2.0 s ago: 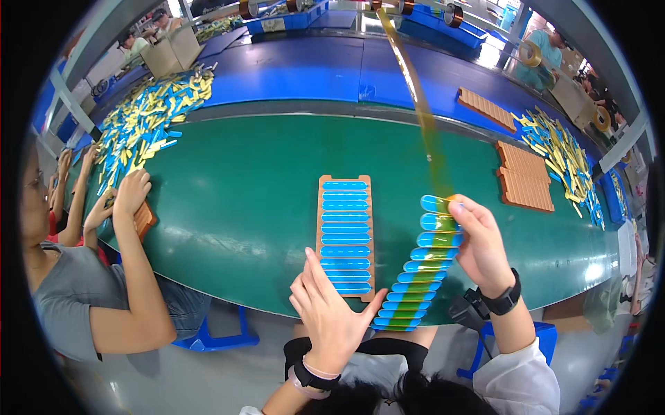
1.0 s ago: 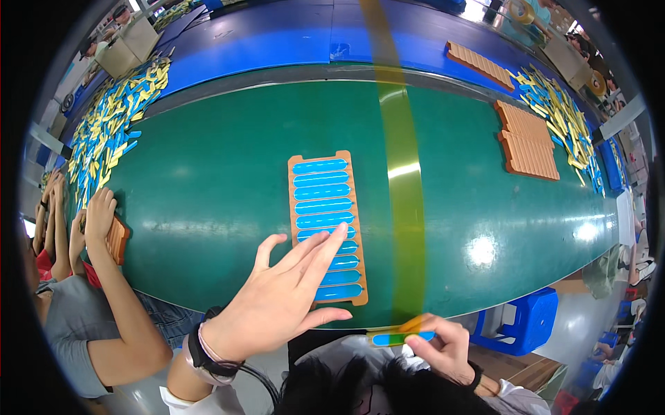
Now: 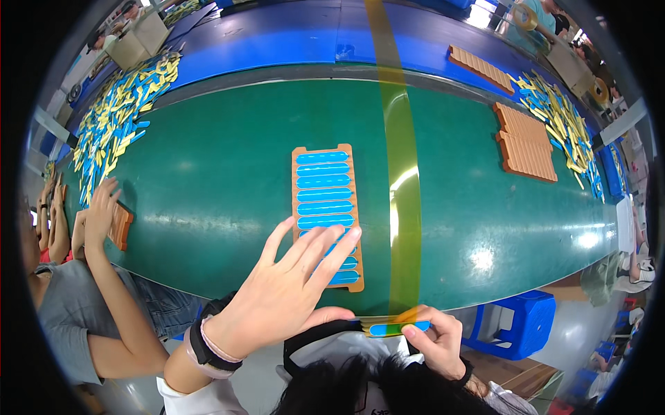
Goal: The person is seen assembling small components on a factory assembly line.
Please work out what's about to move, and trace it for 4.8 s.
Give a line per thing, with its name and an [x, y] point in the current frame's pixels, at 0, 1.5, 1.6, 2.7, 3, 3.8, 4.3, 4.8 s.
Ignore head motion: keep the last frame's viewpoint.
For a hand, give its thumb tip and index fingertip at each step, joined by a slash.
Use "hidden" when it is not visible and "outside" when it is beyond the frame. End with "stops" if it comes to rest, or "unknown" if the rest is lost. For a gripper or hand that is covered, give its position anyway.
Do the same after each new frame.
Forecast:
orange grooved tray: [326, 216] [345, 238] [362, 253] [370, 245] [369, 247] [386, 256] [388, 250] [388, 250]
yellow tape strip with blue pieces: [396, 328] [383, 348] [393, 347] [410, 342] [398, 343] [394, 338] [394, 333] [395, 331]
left hand: [349, 316]/[350, 226] [331, 316]/[312, 273] [346, 332]/[329, 290] [347, 273]/[344, 189] [346, 329]/[315, 260] [368, 339]/[351, 298] [365, 328]/[382, 318] [360, 339]/[362, 342]
right hand: [404, 330]/[402, 324] [387, 351]/[389, 344] [394, 349]/[396, 343] [414, 342]/[417, 337] [402, 346]/[404, 340] [407, 335]/[424, 318] [407, 328]/[432, 322] [409, 329]/[430, 323]

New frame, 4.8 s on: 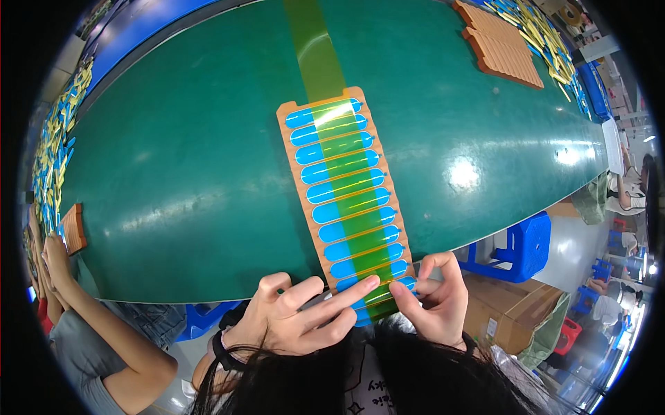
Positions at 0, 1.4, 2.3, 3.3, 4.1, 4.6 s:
orange grooved tray: [344, 189] [344, 189] [344, 189] [344, 189] [173, 95] [123, 102]
yellow tape strip with blue pieces: [378, 293] [363, 280] [344, 204] [354, 136] [377, 166] [361, 176]
left hand: [337, 310]/[340, 315] [328, 318]/[335, 305] outside/[306, 2] unknown
right hand: [395, 287]/[420, 273] [378, 275]/[400, 225] [327, 172]/[345, 127] [389, 11]/[329, 22] [380, 84]/[357, 94] [358, 92]/[342, 105]

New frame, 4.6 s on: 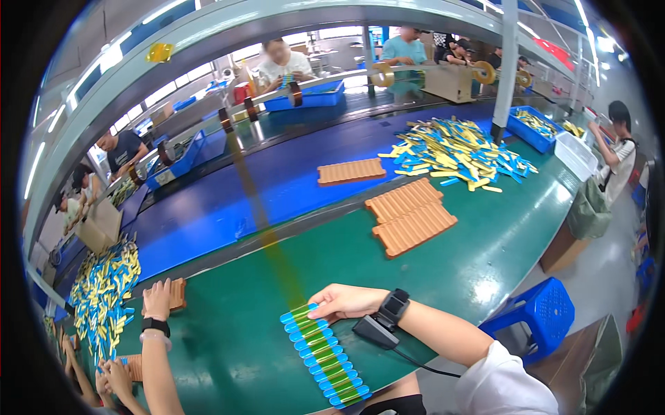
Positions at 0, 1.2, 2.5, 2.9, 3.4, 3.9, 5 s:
yellow tape strip with blue pieces: [324, 355] [328, 350] [322, 356] [321, 354] [307, 363] [299, 367] [327, 395]
left hand: [173, 304]/[170, 280] [363, 405]/[347, 384] [350, 406]/[346, 391] [340, 407]/[346, 396] [340, 412]/[335, 397] [334, 414]/[329, 395] [329, 391]/[325, 383]
right hand: [310, 312]/[306, 319] [314, 307]/[307, 308] [309, 301]/[301, 300] [309, 302]/[301, 303] [285, 305]/[280, 306] [267, 307]/[270, 309] [330, 386]/[331, 387]

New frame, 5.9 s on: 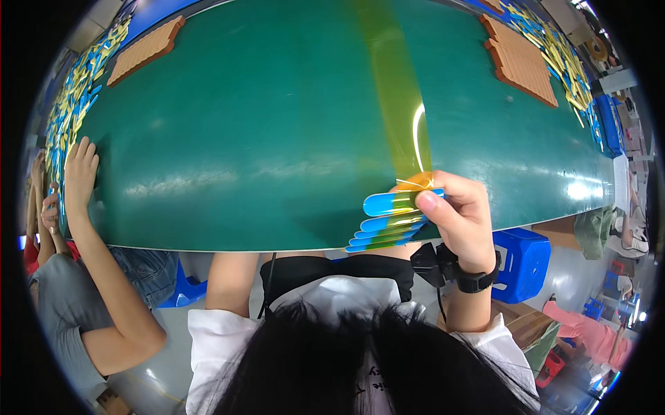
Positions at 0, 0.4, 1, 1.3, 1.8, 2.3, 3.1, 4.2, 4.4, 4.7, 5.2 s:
yellow tape strip with blue pieces: [395, 218] [391, 220] [401, 216] [397, 212] [388, 226] [381, 224] [387, 215] [380, 210] stops
left hand: [336, 224]/[338, 211] [334, 230]/[338, 216] [298, 193]/[315, 191] [243, 153]/[265, 149] [230, 168]/[243, 158] [239, 161]/[247, 149] [255, 166]/[269, 161] [258, 267]/[265, 272] [89, 166]/[88, 146] [89, 184]/[94, 158] [213, 225]/[224, 217]
right hand: [414, 198]/[402, 197] [411, 201]/[399, 198] [435, 182]/[422, 181] [429, 171]/[419, 174] [394, 200]/[387, 201] [390, 191]/[381, 189] [420, 184]/[417, 158] [427, 256]/[419, 261] [403, 218]/[407, 220] [404, 199]/[405, 206] [393, 268]/[390, 272]

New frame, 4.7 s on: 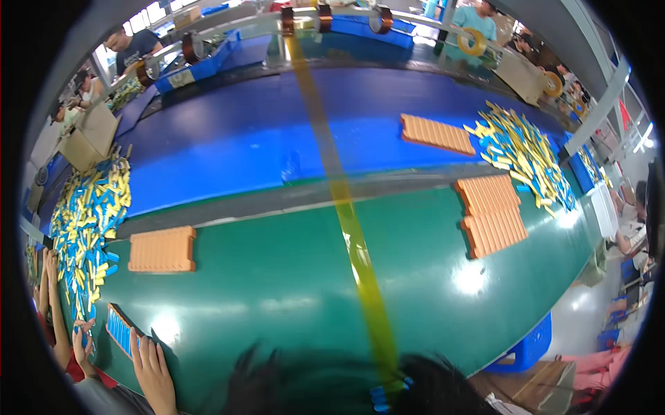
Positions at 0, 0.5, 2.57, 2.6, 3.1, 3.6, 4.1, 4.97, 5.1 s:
orange grooved tray: [123, 332] [123, 332] [123, 332] [123, 332] [222, 306] [299, 344] [323, 356] [323, 354] [322, 349]
yellow tape strip with blue pieces: [391, 392] [391, 392] [414, 408] [413, 407] [404, 408] [415, 399] [424, 389] [408, 401] [399, 407]
left hand: [139, 354]/[138, 332] [247, 375]/[256, 369] outside outside [231, 376]/[209, 356] [315, 399]/[295, 383] [354, 410]/[335, 370] [338, 411]/[296, 382] [336, 403]/[300, 382]
right hand: [408, 324]/[410, 328] [409, 381]/[407, 384] [427, 375]/[418, 376] [427, 375]/[419, 376] [410, 379]/[403, 380] [424, 367]/[417, 369] [430, 371]/[426, 372] [412, 391]/[410, 389] [405, 401]/[404, 397]

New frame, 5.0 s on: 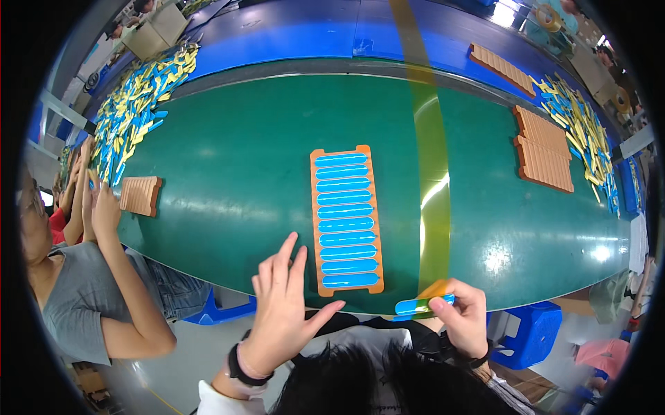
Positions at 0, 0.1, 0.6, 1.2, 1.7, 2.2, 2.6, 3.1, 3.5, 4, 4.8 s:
orange grooved tray: [346, 220] [345, 219] [365, 248] [399, 246] [404, 240] stops
yellow tape strip with blue pieces: [422, 307] [409, 313] [392, 339] [397, 330] [401, 324] [403, 321] [404, 308] [410, 248] [410, 242] [407, 251] [444, 202]
left hand: [337, 304]/[305, 243] [337, 296]/[309, 250] [349, 323]/[334, 283] [376, 324]/[362, 282] [365, 321]/[372, 328] [370, 327]/[362, 332] [367, 327]/[361, 330] [389, 126]/[385, 109] [400, 62]/[410, 69] [404, 64]/[414, 71] outside
right hand: [427, 303]/[425, 299] [415, 314]/[415, 308] [394, 340]/[396, 334] [411, 323]/[434, 314] [413, 319]/[438, 318] [420, 316]/[443, 316] [417, 302]/[445, 277] [395, 294]/[432, 270] [383, 298]/[425, 270] [370, 170]/[414, 155] [521, 148]/[462, 127]

